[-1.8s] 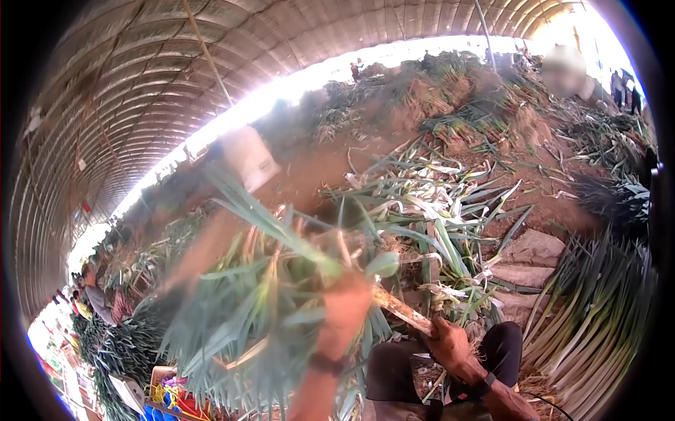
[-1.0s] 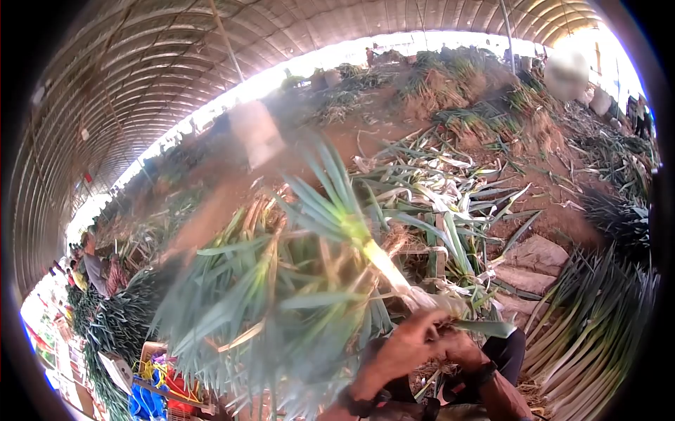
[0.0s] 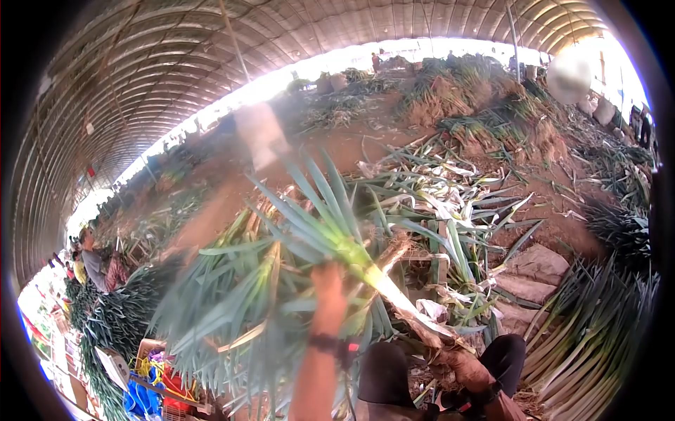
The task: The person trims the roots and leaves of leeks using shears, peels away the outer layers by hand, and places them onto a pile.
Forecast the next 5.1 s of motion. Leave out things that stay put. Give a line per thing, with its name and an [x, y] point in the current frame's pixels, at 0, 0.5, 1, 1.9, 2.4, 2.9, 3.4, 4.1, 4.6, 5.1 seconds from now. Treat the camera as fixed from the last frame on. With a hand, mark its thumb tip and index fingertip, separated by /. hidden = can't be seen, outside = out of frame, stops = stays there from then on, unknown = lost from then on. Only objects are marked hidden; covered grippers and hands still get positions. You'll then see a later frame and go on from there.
large leek with green leaves: [364, 267] [367, 244] [386, 218] [373, 244] [356, 274] [331, 277] [355, 272] [335, 286] [354, 289] [349, 285]
left hand: [332, 260]/[332, 258] [395, 305]/[396, 312] [368, 271]/[355, 254] [309, 273]/[305, 262] [374, 284]/[352, 261] [345, 271]/[334, 269] [349, 284]/[317, 259] [346, 277]/[341, 275] [370, 280]/[366, 280] [367, 283]/[362, 282]
right hand: [434, 352]/[428, 349] [431, 355]/[425, 352] [438, 344]/[431, 337] [426, 364]/[420, 350] [417, 371]/[422, 349] [410, 375]/[408, 358] [413, 374]/[408, 356] [408, 373]/[407, 350] [405, 327]/[404, 320] [425, 310]/[413, 312]

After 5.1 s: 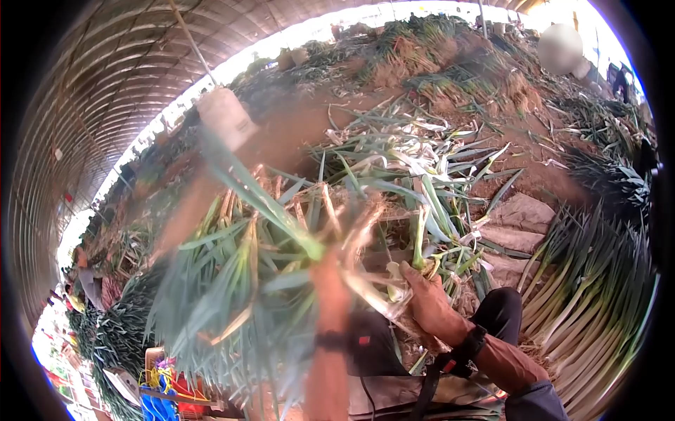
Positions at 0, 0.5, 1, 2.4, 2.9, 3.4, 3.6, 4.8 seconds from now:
large leek with green leaves: [320, 254] [269, 256] [220, 263] [286, 255] [235, 268] [246, 263] [280, 242] [415, 250]
left hand: [340, 250]/[336, 249] [270, 238]/[266, 242] [212, 241]/[213, 247] [289, 234]/[278, 233] [226, 248]/[225, 255] [231, 248]/[240, 244] [254, 235]/[273, 229] [370, 217]/[377, 201]
right hand: [402, 270]/[390, 274] [468, 318]/[463, 308] [497, 257]/[494, 255] [381, 275]/[376, 278] [470, 313]/[473, 312] [395, 329]/[392, 297] [397, 326]/[401, 301] [476, 348]/[484, 332]

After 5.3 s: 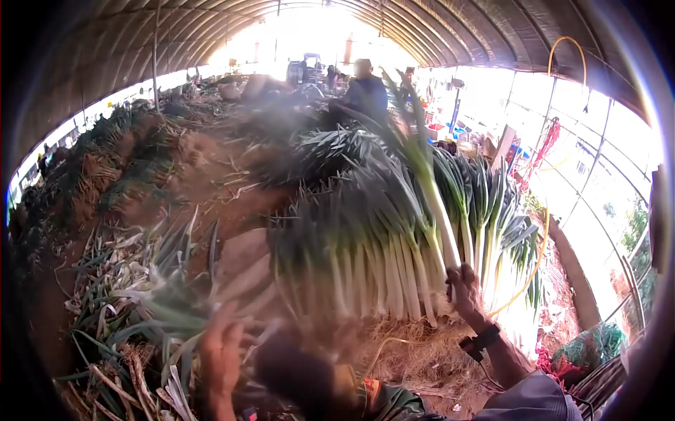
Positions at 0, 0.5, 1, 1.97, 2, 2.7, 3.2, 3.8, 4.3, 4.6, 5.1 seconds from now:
large leek with green leaves: [429, 187] [444, 237] hidden hidden hidden hidden hidden hidden hidden hidden hidden
dark metal shears: hidden hidden [214, 404] [159, 385] [156, 380] [193, 400] [195, 403] [198, 415] outside outside outside
left hand: [237, 322]/[236, 305] [167, 398]/[163, 389] outside [111, 379]/[100, 369] [110, 382]/[102, 374] outside outside outside outside outside outside
right hand: [450, 270]/[453, 275] [387, 304]/[384, 286] [234, 412]/[210, 386] [188, 405]/[167, 388] [177, 398]/[157, 380] [211, 416]/[198, 396] [219, 416]/[204, 398] outside/[207, 408] outside outside outside/[206, 412]

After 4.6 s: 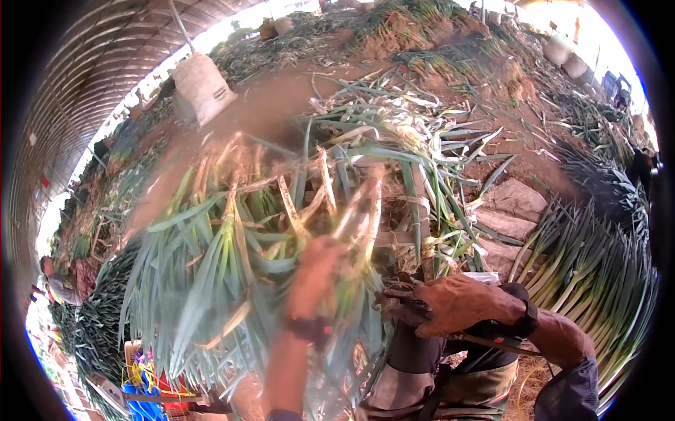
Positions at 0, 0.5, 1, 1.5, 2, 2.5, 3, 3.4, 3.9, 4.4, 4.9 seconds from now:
dark metal shears: [404, 302] [407, 289] [397, 294] [400, 282] [399, 260] [388, 234] [391, 235] [430, 289] [464, 302] [451, 295] [446, 295]
leek with brown outer skin: [363, 268] [363, 268] [356, 270] [368, 273] [369, 273] [367, 261] [369, 260] [380, 263] [405, 274] stops
leek with brown outer skin: [329, 247] [287, 222] [324, 257] stops
left hand: [344, 245]/[343, 246] [298, 218]/[294, 205] [358, 290]/[342, 280] [357, 271]/[350, 276] [357, 281]/[351, 277] [360, 283]/[359, 270] [371, 275]/[360, 273] [382, 277]/[365, 263] [406, 286]/[382, 266] [401, 279]/[381, 257] [389, 285]/[389, 267]
right hand: [422, 325]/[399, 304] [421, 320]/[430, 295] [414, 325]/[417, 298] [413, 311]/[420, 282] [408, 286]/[414, 256] [396, 257]/[401, 232] [403, 255]/[402, 230] [448, 318]/[432, 274] [481, 336]/[474, 300] [467, 321]/[461, 294] [465, 323]/[457, 293]

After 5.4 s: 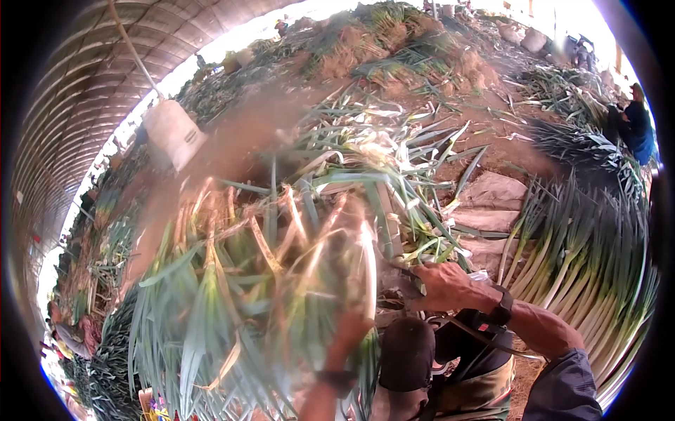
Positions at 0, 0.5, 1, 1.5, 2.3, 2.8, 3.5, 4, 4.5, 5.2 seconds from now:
dark metal shears: [408, 278] [371, 293] [358, 306] [355, 327] [349, 292] [346, 266] [382, 311] [415, 289] [412, 295] [410, 294]
leek with brown outer skin: [368, 316] [376, 314] [376, 314] [376, 314] [376, 314] [376, 314] [376, 314] [376, 314] [376, 314] [379, 302]
leek with brown outer skin: [302, 286] [300, 290] [306, 288] [318, 310] [321, 302] [322, 301] [321, 301] [346, 312] [362, 310] [368, 299]
left hand: [376, 318]/[367, 311] [307, 296]/[294, 288] [309, 303]/[293, 290] [328, 319]/[305, 306] [327, 318]/[313, 308] [329, 319]/[312, 308] [324, 312]/[311, 293] [356, 317]/[339, 301] [370, 310]/[359, 302] [381, 305]/[371, 297]
right hand: [414, 304]/[420, 278] [384, 318]/[377, 289] [373, 329]/[369, 301] [368, 338]/[350, 328] [363, 314]/[362, 288] [357, 286]/[343, 256] [395, 338]/[390, 308] [423, 317]/[427, 276] [429, 319]/[427, 284] [424, 317]/[424, 293]

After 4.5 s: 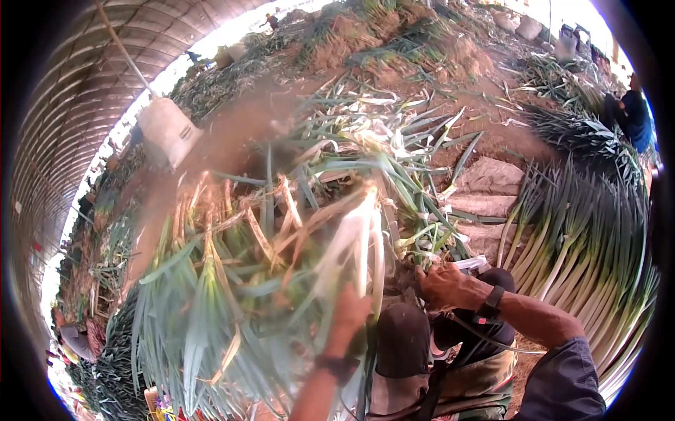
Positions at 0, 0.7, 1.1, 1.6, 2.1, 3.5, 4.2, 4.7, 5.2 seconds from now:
dark metal shears: [409, 280] [408, 279] [398, 268] hidden hidden hidden hidden hidden hidden
leek with brown outer skin: [377, 305] [377, 288] [354, 297] [348, 322] [332, 340] [322, 368] [344, 388] [315, 404] [321, 390]
leek with brown outer skin: [360, 297] [366, 285] [338, 293] [327, 315] [314, 333] [311, 364] [334, 386] [308, 401] [312, 390]
peeled outer leek leaves: hidden hidden hidden hidden hidden hidden [351, 236] [378, 127] [336, 202]
left hand: [368, 296]/[356, 288] [379, 291]/[368, 283] [368, 300]/[348, 281] [362, 329]/[336, 312] [344, 356]/[315, 341] [325, 381]/[322, 362] [336, 414]/[334, 395] [310, 411]/[317, 393] [309, 412]/[322, 394]
right hand: [427, 304]/[424, 269] [423, 301]/[422, 278] [401, 288]/[402, 247] [351, 244]/[356, 218] [369, 202]/[370, 206] [331, 306]/[317, 293] [364, 187]/[367, 191] [373, 27]/[369, 12] [296, 306]/[274, 281]

